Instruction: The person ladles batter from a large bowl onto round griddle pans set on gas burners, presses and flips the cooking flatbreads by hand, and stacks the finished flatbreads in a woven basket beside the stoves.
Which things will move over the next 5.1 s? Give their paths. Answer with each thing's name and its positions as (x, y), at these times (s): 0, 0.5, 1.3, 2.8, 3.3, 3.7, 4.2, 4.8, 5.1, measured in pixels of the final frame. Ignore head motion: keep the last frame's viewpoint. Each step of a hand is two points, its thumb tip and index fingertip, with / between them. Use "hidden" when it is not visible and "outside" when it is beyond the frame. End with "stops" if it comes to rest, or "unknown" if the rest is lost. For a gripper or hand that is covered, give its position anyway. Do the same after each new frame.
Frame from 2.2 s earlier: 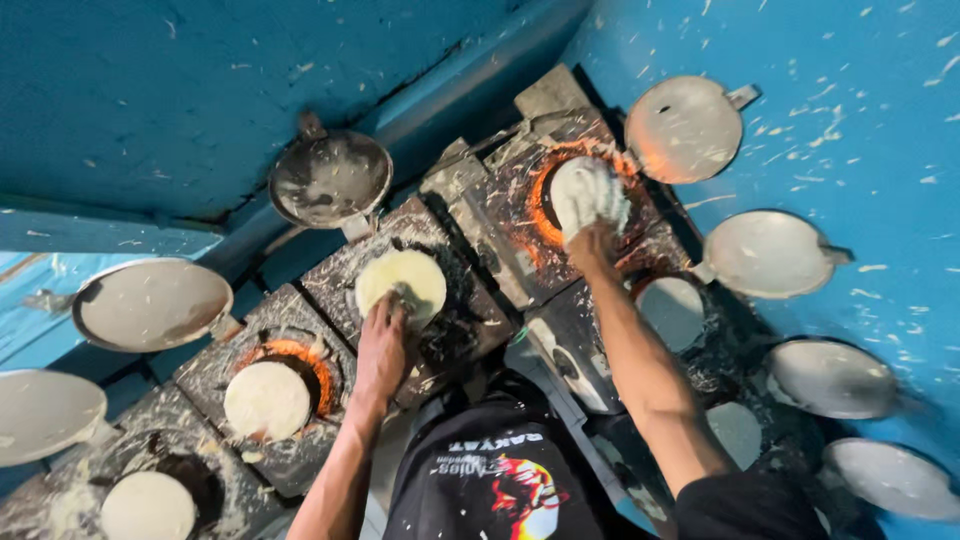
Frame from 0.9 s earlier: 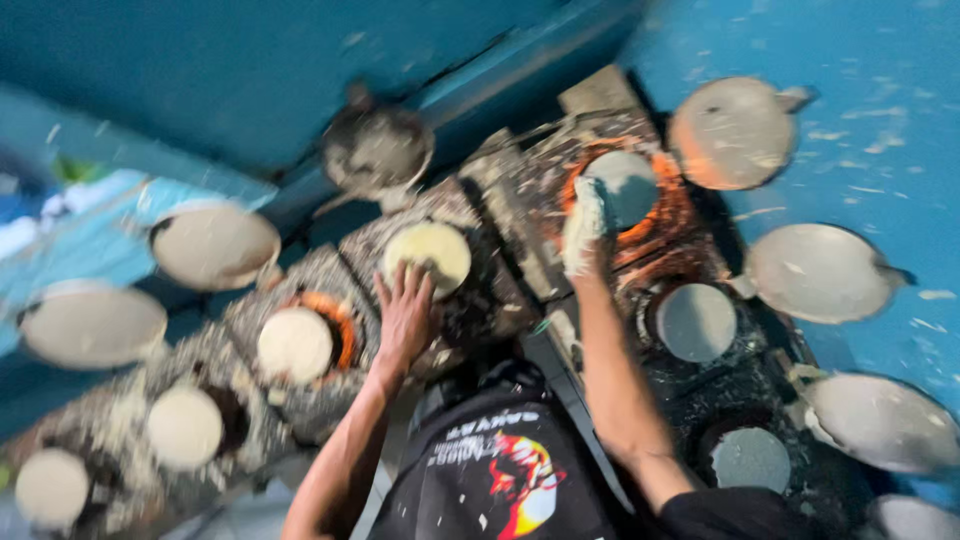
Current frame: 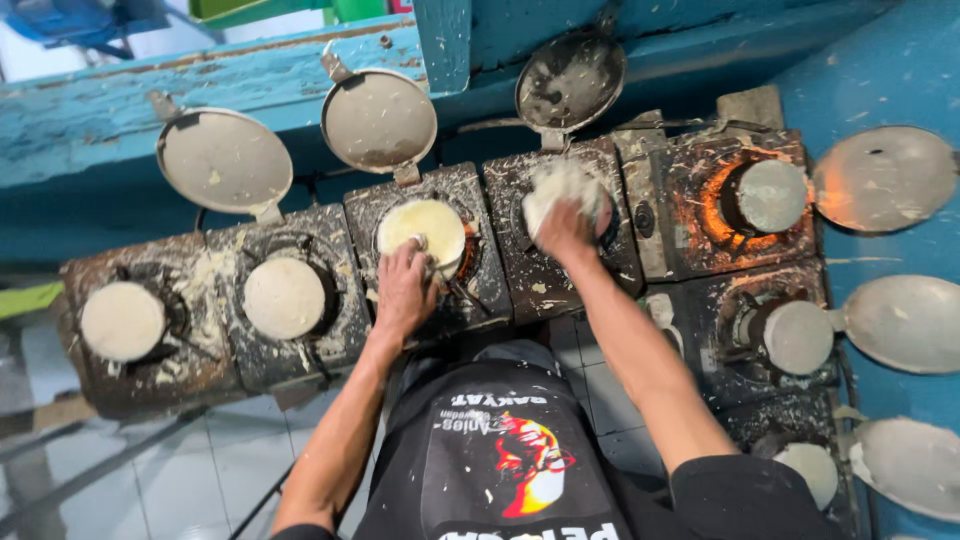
lump of white dough: (561, 192) (558, 205) (683, 169) (498, 257) (446, 247) (393, 271) (377, 245) (458, 253) (381, 274)
stack of thin flatbreads: (420, 235) (425, 237) (421, 234) (292, 216) (283, 286) (275, 282) (278, 283) (271, 271) (76, 266)
left hand: (435, 280)/(426, 260) (464, 275)/(442, 249) (448, 280)/(430, 257) (293, 260)/(278, 239) (327, 324)/(302, 303) (313, 302)/(297, 294) (314, 313)/(296, 295) (266, 297)/(265, 286) (99, 307)/(90, 290)
right hand: (538, 203)/(559, 176) (533, 206)/(533, 178) (727, 143)/(679, 130) (478, 254)/(478, 234) (434, 280)/(445, 256) (365, 300)/(361, 257) (373, 242)/(366, 225) (473, 212)/(441, 220) (364, 243)/(359, 245)

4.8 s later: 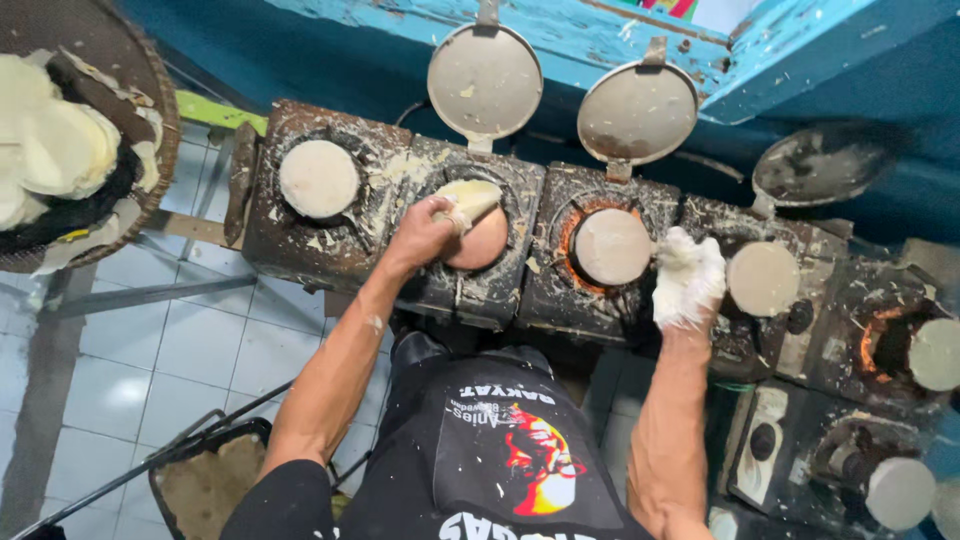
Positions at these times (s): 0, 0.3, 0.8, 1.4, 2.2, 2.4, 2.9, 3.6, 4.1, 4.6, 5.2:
lump of white dough: (687, 276) (580, 256) (484, 244) (503, 229) (584, 209) (531, 237) (561, 246) (350, 207) (359, 205) (356, 162) (320, 197)
stack of thin flatbreads: (468, 202) (337, 118) (327, 173) (328, 169) (321, 166) (320, 172) (320, 165) outside (16, 196) outside outside
left hand: (455, 223)/(452, 212) (332, 164)/(327, 144) (334, 214)/(331, 189) (351, 200)/(338, 180) (340, 197)/(330, 184) (361, 209)/(336, 186) (337, 192)/(331, 182) outside outside (238, 250)/(264, 210) (268, 224)/(306, 190)
right hand: (728, 247)/(689, 239) (583, 221)/(569, 220) (464, 270)/(461, 241) (479, 212)/(492, 195) (550, 182)/(522, 185) (571, 204)/(551, 211) (594, 210)/(556, 199) (370, 172)/(344, 179) (372, 177)/(358, 167) (330, 194)/(339, 185) (294, 198)/(315, 168)

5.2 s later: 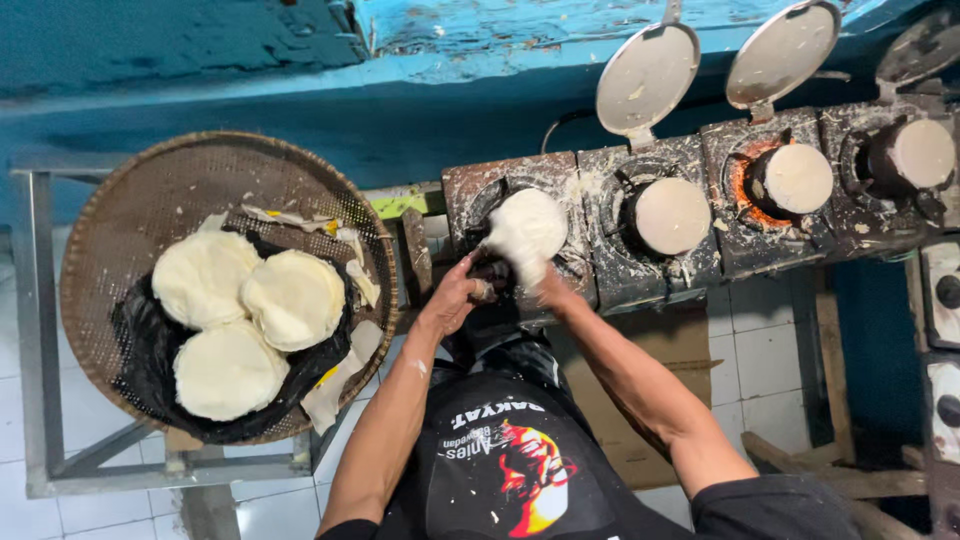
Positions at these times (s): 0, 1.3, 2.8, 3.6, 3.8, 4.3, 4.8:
lump of white dough: (522, 240) (688, 297) outside outside outside outside outside
left hand: (488, 285)/(496, 241) (505, 320)/(510, 307) outside outside outside outside outside
right hand: (499, 251)/(504, 216) (738, 262)/(696, 257) outside outside outside outside outside

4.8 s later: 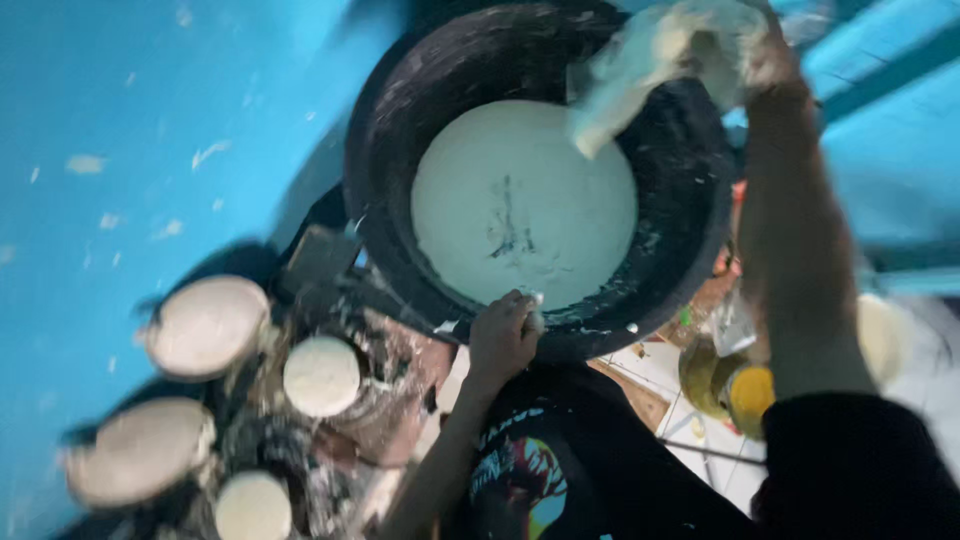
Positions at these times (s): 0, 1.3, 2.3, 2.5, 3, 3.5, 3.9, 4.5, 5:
lump of white dough: (660, 63) (467, 251) (323, 408) (321, 363) (305, 385) (327, 381) (244, 488) (264, 503) outside
stack of thin flatbreads: (321, 375) (332, 407) (257, 496) (249, 498) (249, 505) (228, 533) outside outside outside
left hand: (534, 323)/(538, 298) (307, 426)/(271, 422) (310, 465)/(275, 474) (287, 473)/(265, 479) (307, 481)/(265, 491) outside outside outside outside
right hand: (656, 67)/(646, 33) (443, 246)/(424, 231) (335, 443)/(311, 437) (320, 388)/(303, 374) (291, 403)/(274, 382) (300, 362)/(291, 350) (244, 525)/(229, 498) (282, 526)/(251, 515) outside

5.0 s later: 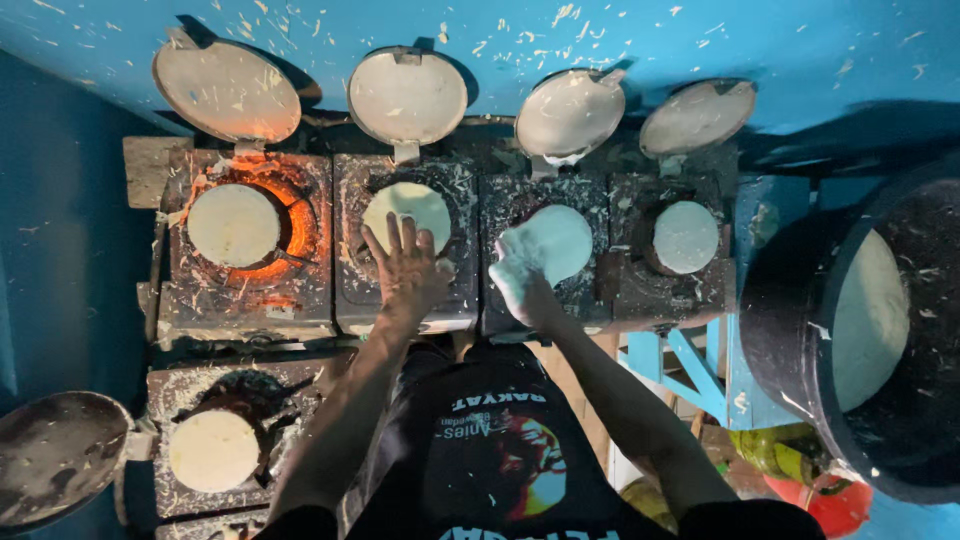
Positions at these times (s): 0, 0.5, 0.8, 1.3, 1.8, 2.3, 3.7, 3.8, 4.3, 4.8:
lump of white dough: (521, 264) (562, 238) (647, 212) (611, 262) (586, 237) (381, 213) (481, 202) (470, 231) (437, 225) (232, 192)
stack of thin flatbreads: (406, 219) (401, 219) (395, 222) (390, 224) (309, 217) (212, 428) (204, 453) (204, 453) (204, 453) (227, 437)
thin round flatbread: (234, 225) (234, 225) (234, 225) (234, 225) (234, 225) (234, 225) (234, 225) (226, 220) (124, 223) (189, 455)
left hand: (443, 259)/(420, 228) (427, 255)/(410, 232) (430, 265)/(406, 225) (420, 264)/(404, 230) (303, 260)/(265, 234) (243, 456)/(218, 441) (265, 281)/(236, 252) (274, 261)/(248, 231) (111, 250)/(109, 242) (248, 458)/(218, 448)
right hand: (508, 277)/(501, 246) (553, 242)/(553, 209) (648, 198)/(654, 179) (614, 246)/(604, 227) (573, 207)/(554, 189) (365, 243)/(350, 216) (465, 184)/(461, 180) (466, 208)/(459, 206) (437, 172)/(418, 180) (241, 220)/(244, 208)

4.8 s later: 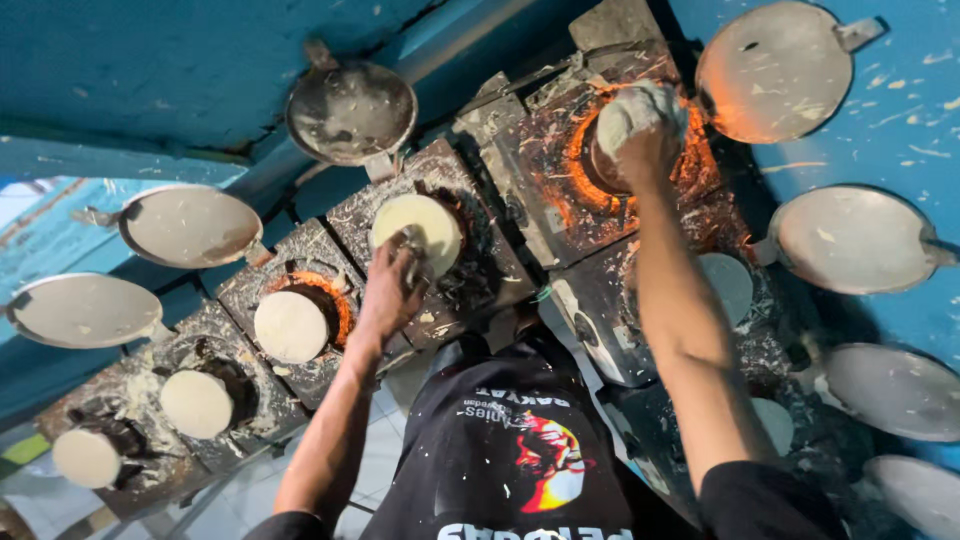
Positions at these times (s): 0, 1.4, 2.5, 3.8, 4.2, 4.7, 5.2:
lump of white dough: (639, 117) (684, 181) (432, 238) (506, 182) (497, 239) (300, 284) (333, 272)
stack of thin flatbreads: (415, 235) (416, 227) (316, 298) (301, 294) (305, 290) (168, 353) (231, 367)
left hand: (425, 277)/(421, 247) (434, 282)/(424, 248) (323, 353)/(303, 329) (334, 321)/(311, 313) (325, 323)/(301, 314) (173, 409)/(155, 390) (247, 407)/(220, 391)
right hand: (614, 138)/(624, 133) (700, 145)/(681, 135) (414, 261)/(416, 222) (512, 141)/(483, 140) (502, 202)/(468, 187) (293, 293)/(286, 281) (329, 293)/(338, 259)

